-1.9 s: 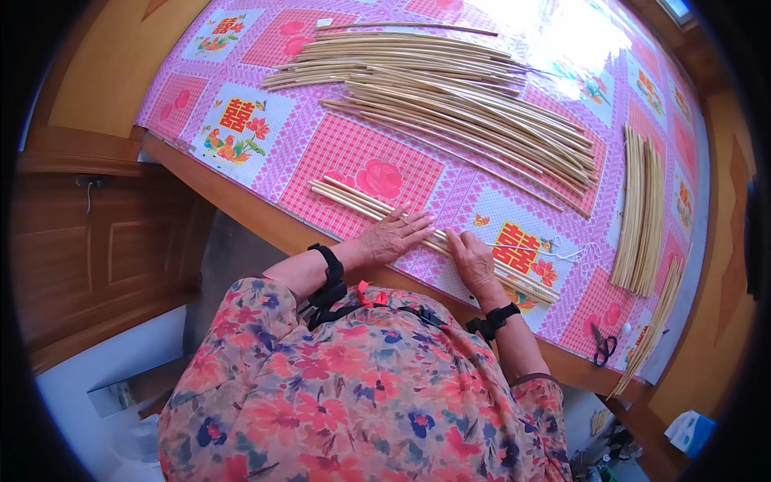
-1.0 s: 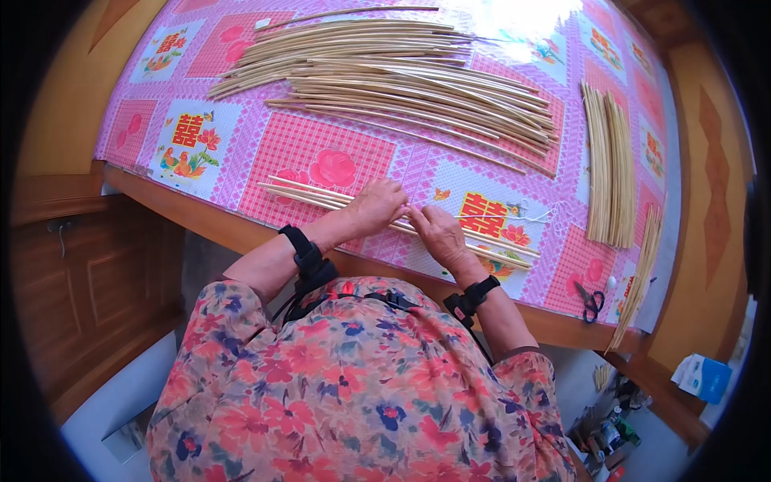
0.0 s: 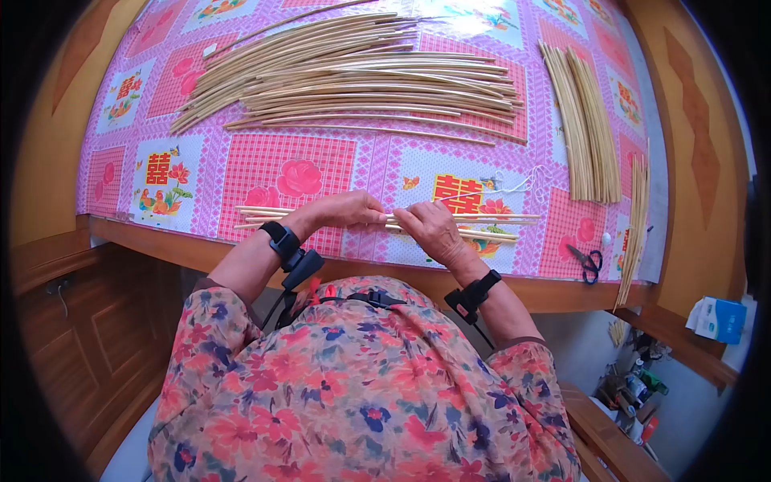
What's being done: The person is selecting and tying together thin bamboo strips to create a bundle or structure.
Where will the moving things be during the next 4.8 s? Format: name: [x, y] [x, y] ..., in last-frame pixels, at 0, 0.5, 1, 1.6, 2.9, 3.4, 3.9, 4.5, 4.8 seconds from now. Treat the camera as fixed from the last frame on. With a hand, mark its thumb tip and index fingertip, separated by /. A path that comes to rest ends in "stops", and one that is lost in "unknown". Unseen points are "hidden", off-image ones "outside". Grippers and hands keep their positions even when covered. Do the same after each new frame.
pair of bamboo strips: [387, 217] [397, 220] [375, 170] [382, 172] [400, 168] [397, 171] [397, 172] [399, 182] [399, 182]
white string: [506, 187] [506, 187] [501, 187] [504, 184] [482, 188] stops
left hand: [387, 215]/[376, 228] [394, 222]/[384, 235] [370, 172]/[367, 187] [380, 172]/[378, 189] [391, 169]/[397, 186] [390, 170]/[395, 187] [387, 174]/[392, 191] [391, 185]/[395, 202] [391, 185]/[395, 202]
right hand: [407, 222]/[400, 209] [409, 230]/[405, 217] [505, 177]/[508, 176] [508, 167]/[512, 166] [414, 198]/[406, 188] [412, 199]/[403, 187] [411, 201]/[399, 186] [407, 207]/[403, 197] [407, 206]/[403, 197]

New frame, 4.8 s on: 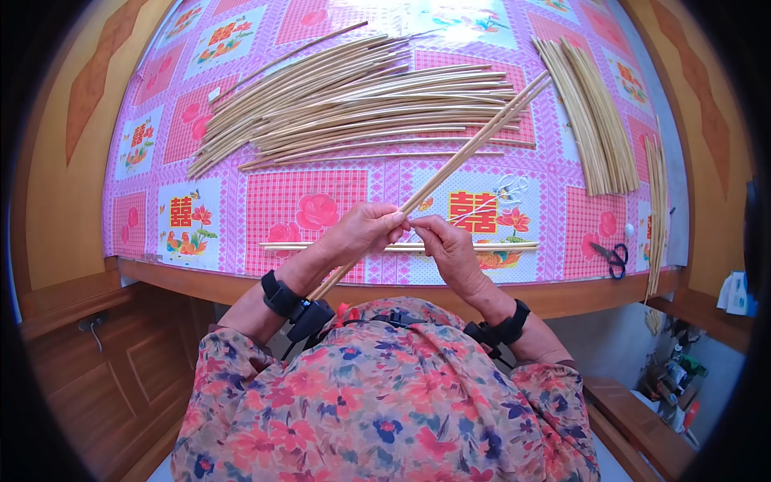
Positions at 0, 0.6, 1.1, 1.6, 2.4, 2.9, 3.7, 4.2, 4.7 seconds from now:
pair of bamboo strips: [408, 207] [413, 221] [416, 230] [413, 231] [411, 232] [416, 228] [416, 228] [429, 206] [426, 182]
left hand: [401, 212]/[407, 227] [410, 224]/[417, 237] [411, 234]/[419, 247] [410, 235]/[417, 250] [409, 236]/[414, 251] [415, 236]/[415, 250] [413, 234]/[409, 250] [420, 219]/[418, 225] [426, 184]/[412, 192]
right hand: [419, 230]/[414, 221] [429, 238]/[424, 232] [428, 246]/[422, 242] [426, 243]/[422, 242] [422, 241]/[420, 240] [431, 239]/[424, 239] [419, 232]/[418, 233] [422, 203]/[417, 197] [466, 187]/[475, 171]

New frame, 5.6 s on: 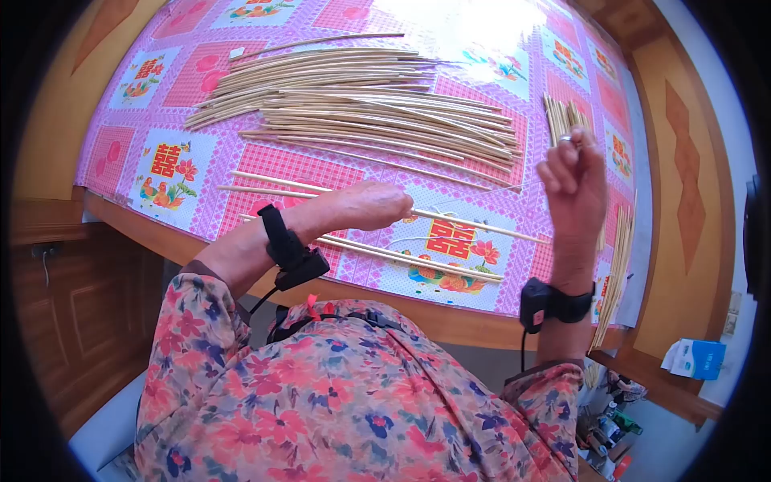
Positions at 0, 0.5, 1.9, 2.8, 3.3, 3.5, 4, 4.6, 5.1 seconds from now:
pair of bamboo strips: [398, 210] [410, 197] [393, 218] [379, 219] [382, 224] [380, 231] [376, 239] [379, 225] [377, 219]
pair of bamboo strips: [371, 249] [371, 249] [371, 249] [371, 249] [371, 249] [371, 249] [372, 247] [375, 233] [376, 230]
white string: [557, 151] [491, 174] [468, 179] [456, 178] [473, 167] [479, 163] [480, 167] [479, 166] [475, 154]
left hand: [408, 212]/[396, 208] [429, 210]/[414, 204] [400, 228]/[391, 227] [393, 228]/[383, 226] [389, 228]/[380, 229] [384, 234]/[378, 235] [376, 242]/[371, 240] [378, 225]/[380, 222] [386, 224]/[398, 212]
right hand: [591, 137]/[577, 133] [489, 173]/[491, 179] [465, 183]/[463, 179] [462, 164]/[454, 174] [514, 138]/[505, 141] [530, 132]/[523, 132] [535, 133]/[526, 134] [532, 135]/[523, 136] [528, 111]/[518, 110]

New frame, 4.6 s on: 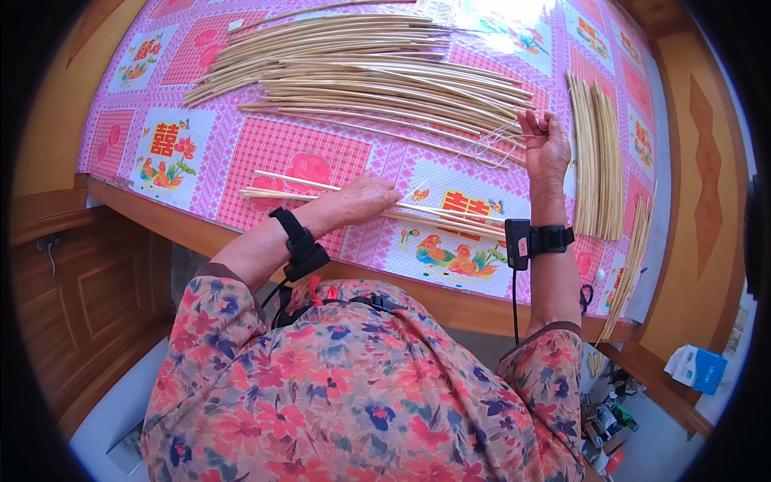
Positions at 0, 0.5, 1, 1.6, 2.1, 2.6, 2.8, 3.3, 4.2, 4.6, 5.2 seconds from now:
pair of bamboo strips: [385, 202] [384, 197] [384, 201] [376, 211] [379, 216] [384, 224] stops
pair of bamboo strips: [381, 212] [382, 209] [380, 209] [371, 220] [375, 223] [380, 232] stops
white string: [496, 143] [493, 129] [490, 122] [486, 124] [477, 140] [488, 136] [477, 144] [475, 172] [463, 172] [496, 167] [498, 130]
left hand: [385, 202]/[388, 200] [393, 202]/[407, 189] [394, 210]/[404, 198] [386, 223]/[395, 210] [388, 244]/[400, 211] [393, 260]/[400, 222] [391, 262]/[398, 225] [395, 254]/[400, 217] [369, 249]/[375, 215] [383, 247]/[391, 214] [394, 242]/[402, 211]
right hand: [556, 114]/[546, 115] [552, 87]/[542, 86] [543, 71]/[533, 69] [541, 85]/[532, 86] [515, 123]/[502, 127] [533, 105]/[520, 106] [519, 116]/[505, 117] [470, 218]/[462, 224] [437, 228]/[438, 234] [540, 145]/[527, 150] [567, 81]/[557, 83]

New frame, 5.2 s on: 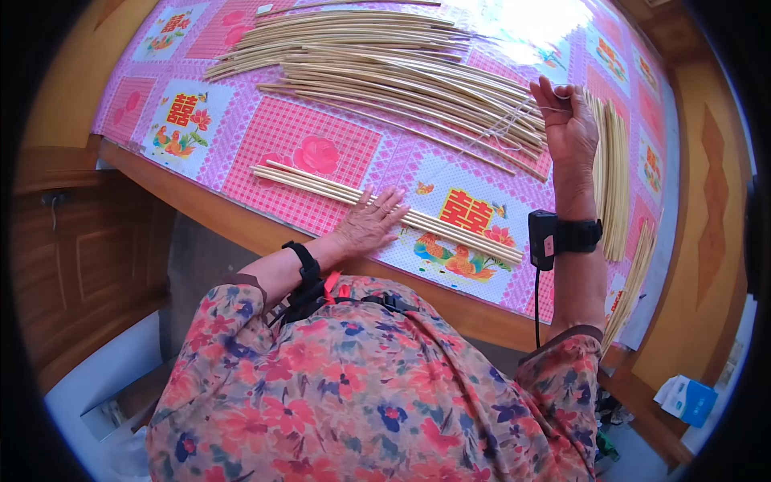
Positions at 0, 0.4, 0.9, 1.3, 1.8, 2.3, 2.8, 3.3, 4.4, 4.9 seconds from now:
white string: [506, 125] [506, 132] [538, 185] [566, 213] [494, 191] [438, 217] stops
single bamboo strip: hidden hidden hidden hidden hidden hidden [410, 107] [401, 107] [350, 119] [391, 139]
single bamboo strip: hidden hidden hidden hidden hidden hidden hidden [403, 104] [354, 117] [395, 138]
left hand: [394, 233]/[405, 203] [389, 243]/[403, 213] [388, 246]/[401, 214] [388, 244]/[400, 213] [389, 246]/[403, 214] [391, 243]/[403, 214] [393, 190]/[399, 185] [395, 188]/[399, 184] [359, 112]/[375, 116] [363, 119]/[379, 122]
right hand: [578, 86]/[568, 87] [574, 109]/[566, 109] [586, 214]/[580, 225] [616, 243]/[616, 249] [509, 183]/[516, 184] [479, 175]/[478, 169] [480, 140]/[478, 136] [479, 126]/[477, 124] [456, 174]/[452, 170] [417, 154]/[420, 139]

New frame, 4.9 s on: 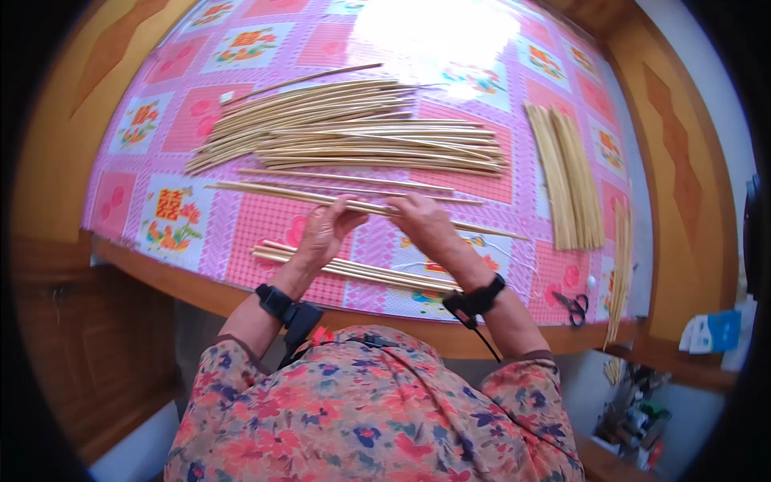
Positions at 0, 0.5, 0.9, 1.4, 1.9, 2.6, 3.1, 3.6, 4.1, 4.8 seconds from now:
single bamboo strip: [367, 207] [379, 220] [361, 216] [355, 204] [352, 204] [367, 216] [358, 216] [372, 223] [388, 227] [383, 229]
single bamboo strip: [371, 206] [391, 220] [523, 152] [405, 194] [373, 203] [385, 216] [366, 214] [375, 220] [392, 224] [386, 225]
left hand: [341, 196]/[355, 195] [353, 205]/[367, 204] [345, 206]/[358, 202] [352, 195]/[366, 183] [334, 197]/[343, 194] [342, 208]/[350, 204] [345, 208]/[358, 200] [356, 212]/[369, 213] [363, 215]/[372, 218] [364, 215]/[372, 220]
right hand: [393, 216]/[393, 202] [378, 217]/[385, 213] [520, 104]/[529, 99] [444, 189]/[438, 186] [429, 217]/[415, 229] [456, 224]/[452, 221] [444, 228]/[439, 226] [443, 232]/[439, 228] [445, 234]/[441, 229] [446, 238]/[440, 234]

